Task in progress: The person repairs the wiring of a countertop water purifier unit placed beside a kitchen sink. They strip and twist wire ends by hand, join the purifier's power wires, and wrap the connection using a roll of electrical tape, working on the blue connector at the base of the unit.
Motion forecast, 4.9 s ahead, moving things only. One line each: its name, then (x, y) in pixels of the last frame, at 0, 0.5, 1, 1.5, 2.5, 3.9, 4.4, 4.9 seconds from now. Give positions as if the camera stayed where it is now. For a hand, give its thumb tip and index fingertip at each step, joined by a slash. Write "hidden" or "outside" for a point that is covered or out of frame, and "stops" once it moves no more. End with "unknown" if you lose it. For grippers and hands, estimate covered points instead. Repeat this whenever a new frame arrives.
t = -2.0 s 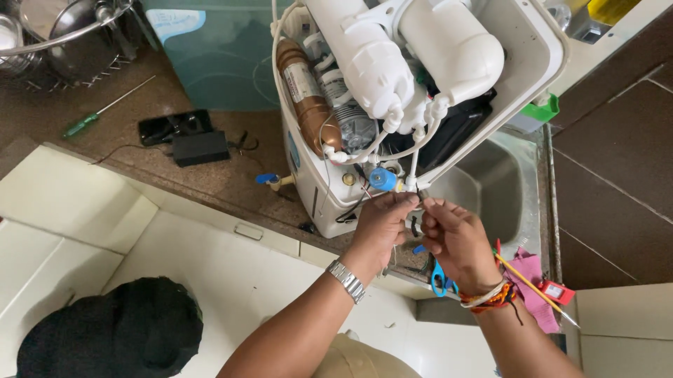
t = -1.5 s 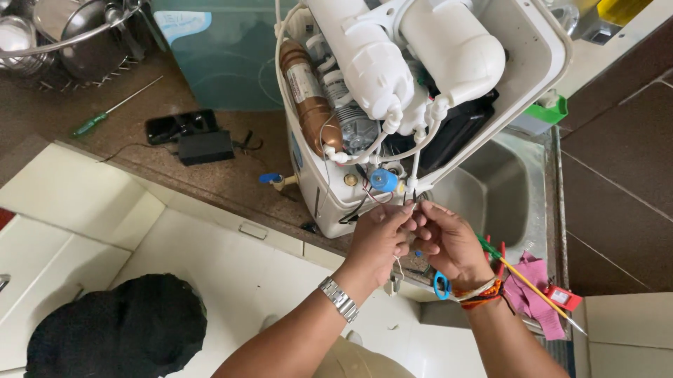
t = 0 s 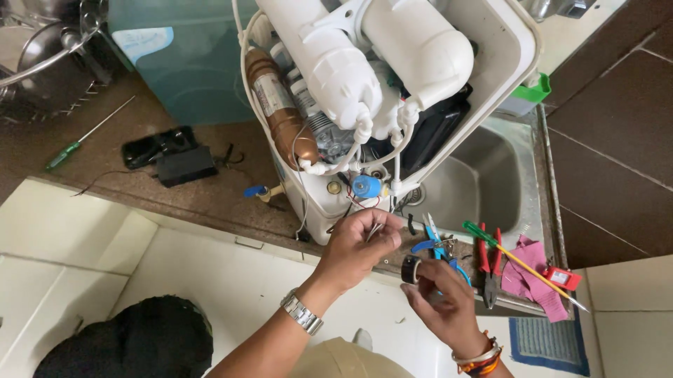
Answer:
black electrical tape roll: (411, 270) (414, 263) (435, 256) (407, 214) (409, 225) (430, 259) (407, 224) (408, 214)
white wire with connector: (374, 231) (385, 237) (375, 233) (393, 244) (394, 227) stops
left hand: (397, 238)/(400, 228) (411, 256)/(406, 253) (405, 248)/(392, 231) (397, 225)/(400, 217) (402, 233)/(404, 220) (405, 246)/(400, 240) (394, 237)/(389, 215) (389, 235)/(397, 209)
right hand: (407, 288)/(417, 272) (410, 280)/(419, 269) (447, 258)/(433, 260) (415, 216)/(410, 230) (416, 234)/(410, 235) (442, 268)/(437, 279) (414, 226)/(410, 241) (420, 214)/(419, 231)

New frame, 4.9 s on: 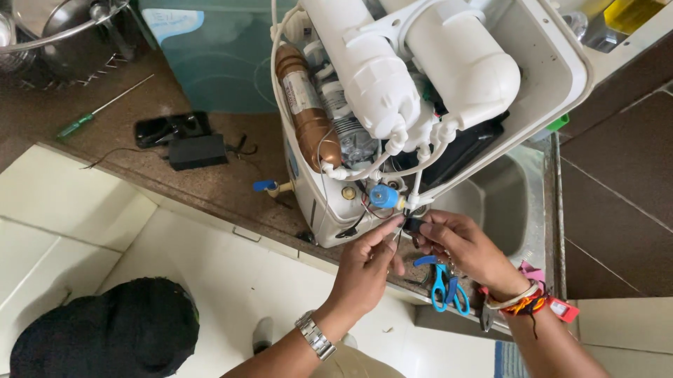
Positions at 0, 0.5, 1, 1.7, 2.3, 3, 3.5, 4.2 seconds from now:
black electrical tape roll: (414, 225) (416, 222) (402, 211) (409, 231) (423, 224) (419, 230) (423, 233) (383, 219)
white wire with connector: (396, 236) (403, 231) (403, 226) (402, 220) (399, 228) (399, 218) (400, 221) (391, 271)
left hand: (395, 243)/(405, 219) (400, 231)/(401, 221) (407, 238)/(404, 234) (400, 227)/(391, 225) (393, 222)/(396, 227) (403, 220)/(402, 225) (399, 226)/(398, 230) (399, 232)/(399, 236)
right hand: (426, 227)/(423, 243) (428, 224)/(417, 241) (402, 228)/(403, 204) (422, 224)/(421, 203) (413, 241)/(416, 211) (417, 240)/(424, 226) (426, 246)/(433, 230) (427, 219)/(423, 213)

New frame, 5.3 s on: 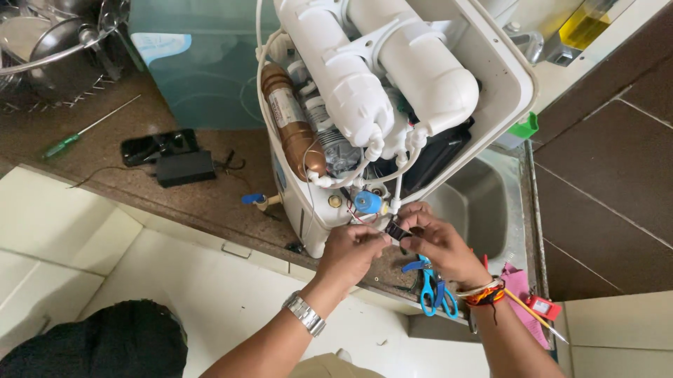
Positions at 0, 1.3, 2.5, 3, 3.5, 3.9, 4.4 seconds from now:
black electrical tape roll: (397, 231) (414, 232) (419, 232) (408, 224) (381, 226) stops
white wire with connector: (382, 231) (375, 273) (379, 267) (394, 235) (387, 251) (382, 263) (375, 278)
left hand: (389, 240)/(386, 245) (399, 225)/(393, 232) (397, 229)/(395, 230) (398, 241)/(399, 237) (399, 235)/(406, 248) (396, 233)/(400, 248) (390, 232)/(397, 242)
right hand: (406, 246)/(400, 234) (424, 246)/(422, 238) (434, 236)/(427, 234) (426, 221)/(412, 219) (412, 234)/(406, 223) (399, 244)/(398, 215) (393, 249)/(387, 235)

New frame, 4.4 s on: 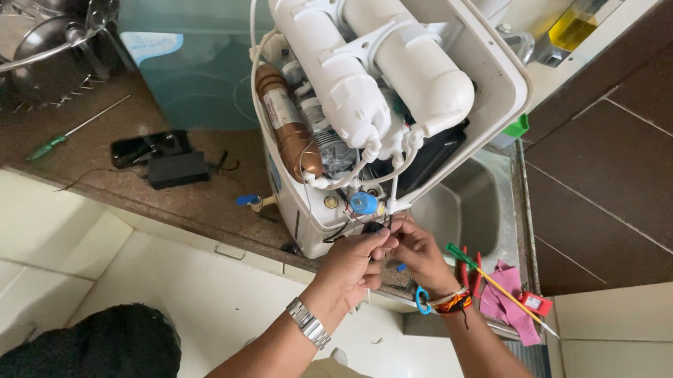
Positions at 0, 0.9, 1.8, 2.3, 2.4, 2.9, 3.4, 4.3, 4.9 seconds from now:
black electrical tape roll: (373, 229) (407, 229) (409, 233) (408, 233) (411, 235) (414, 229) (413, 226) (416, 225) (419, 219)
blue scissors: (423, 295) (423, 295) (423, 295) (423, 295) (423, 295) (423, 295) (423, 295) (426, 268) (433, 331)
blue-handled wire stripper: (403, 267) (403, 267) (403, 267) (403, 267) (403, 267) (425, 260) (538, 294) (519, 295) (519, 295)
white wire with connector: (370, 278) hidden hidden (379, 262) (384, 255) (385, 253) (387, 249) (392, 241) (399, 243)
left hand: (384, 232)/(391, 242) (390, 218)/(392, 222) (398, 226)/(401, 234) (399, 225)/(393, 228) (397, 225)/(389, 229) (399, 224)/(396, 223) (401, 229)/(388, 224) (408, 228)/(390, 231) (409, 220)/(402, 220)
right hand: (388, 249)/(382, 235) (413, 242)/(415, 237) (411, 241)/(420, 214) (416, 231)/(408, 207) (432, 227)/(428, 223) (429, 285)/(441, 282) (517, 311)/(511, 317) (424, 292)/(437, 294) outside

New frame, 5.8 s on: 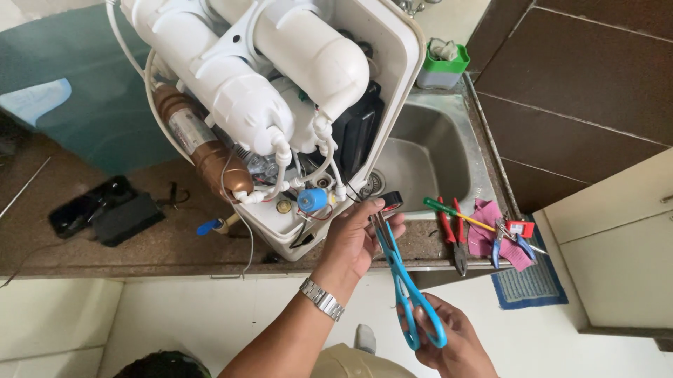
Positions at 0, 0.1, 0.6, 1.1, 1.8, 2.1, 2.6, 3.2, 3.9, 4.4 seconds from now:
black electrical tape roll: (390, 201) (391, 200) (393, 200) (397, 209) (398, 216) (423, 208) (410, 251) (402, 266) (409, 264) (403, 257)
blue scissors: (401, 274) (398, 273) (392, 268) (451, 295) (402, 261) stops
white wire with connector: (373, 226) (373, 226) (372, 230) (370, 251) (357, 225) (356, 228) (360, 240) (378, 255) (389, 257) (386, 253)
left hand: (377, 203)/(381, 203) (379, 202)/(383, 204) (383, 201)/(383, 202) (385, 210)/(371, 212) (386, 217)/(370, 220) (375, 223)/(367, 217) (361, 210)/(372, 210) (349, 206)/(369, 214) (352, 307)/(330, 260) (307, 314)/(343, 311)
right hand: (418, 309)/(404, 308) (410, 306)/(398, 306) (397, 298)/(393, 301) (460, 324)/(463, 324) (400, 234)/(400, 197) (427, 215)/(424, 207) (416, 247)/(406, 242) (385, 277)/(401, 269) (411, 272)/(410, 273) (403, 258)/(400, 267)

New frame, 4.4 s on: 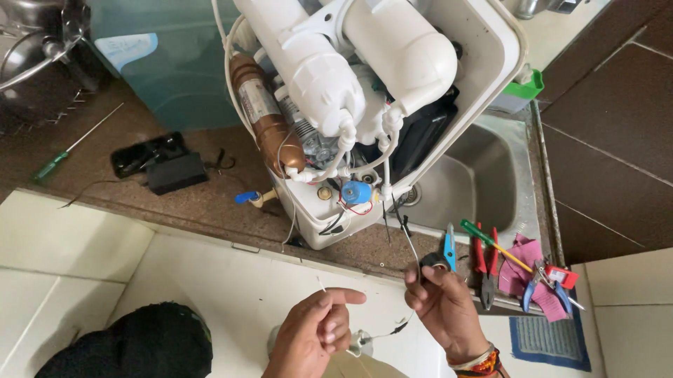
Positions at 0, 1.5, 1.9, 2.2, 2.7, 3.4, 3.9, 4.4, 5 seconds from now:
black electrical tape roll: (433, 265) (408, 250) stops
white wire with connector: (415, 257) (383, 258) (372, 266) (368, 276) (365, 301) (351, 279) (345, 273) (280, 250) (358, 247)
left hand: (325, 295)/(360, 301) (344, 308)/(356, 314) (352, 313)/(360, 309) (344, 304)/(356, 310) (332, 271)/(335, 283) (316, 202)/(326, 199) (335, 187)/(335, 188) (312, 201)/(309, 204) (319, 203)/(323, 213)
right hand: (431, 266)/(426, 275) (349, 297)/(347, 283) (366, 297)/(369, 287) (424, 256)/(422, 256) (378, 252)/(405, 220) (358, 248)/(365, 227) (358, 222)/(365, 209) (325, 228)/(331, 214) (302, 253)/(301, 239)

